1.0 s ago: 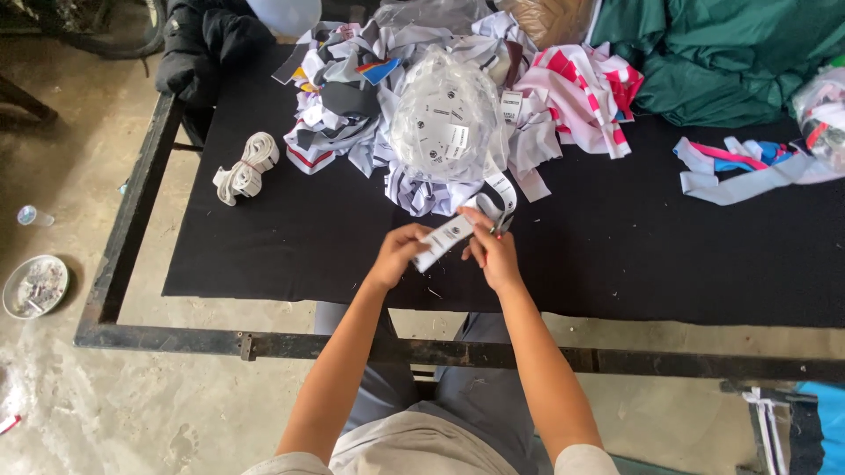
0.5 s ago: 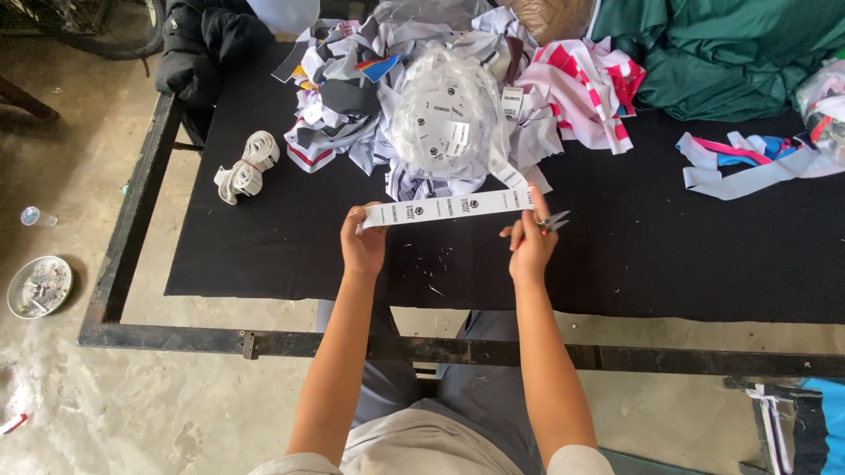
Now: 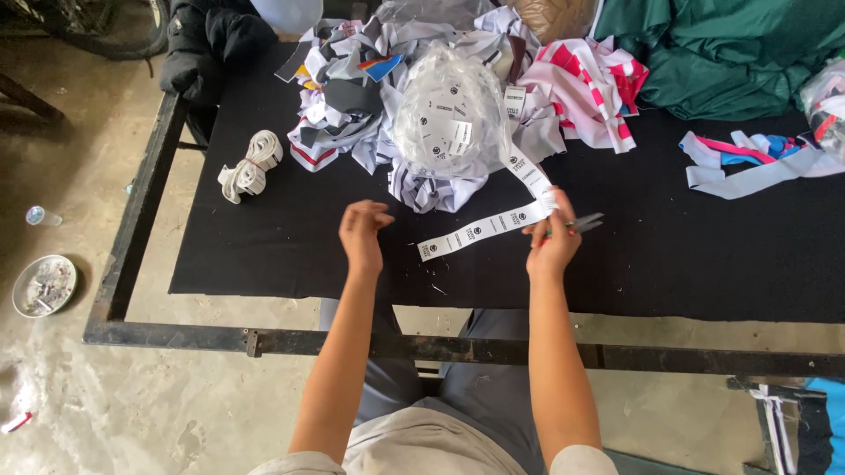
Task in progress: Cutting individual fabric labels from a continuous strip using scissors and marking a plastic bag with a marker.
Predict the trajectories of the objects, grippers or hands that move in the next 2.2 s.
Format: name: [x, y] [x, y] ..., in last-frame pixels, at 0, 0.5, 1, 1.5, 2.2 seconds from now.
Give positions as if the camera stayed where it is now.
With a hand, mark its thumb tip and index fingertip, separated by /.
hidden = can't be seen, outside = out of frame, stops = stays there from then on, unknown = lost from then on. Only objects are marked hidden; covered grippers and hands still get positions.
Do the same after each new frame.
small metal scissors: [584, 223] [554, 222] [468, 245] stops
left hand: [369, 205]/[372, 210] [443, 254]/[448, 227] [438, 229]/[436, 224] [450, 242]/[446, 225] [442, 242]/[437, 214]
right hand: [552, 212]/[557, 192] [547, 211]/[557, 199] [466, 237]/[461, 216] [457, 235]/[445, 221] [452, 239]/[440, 226]

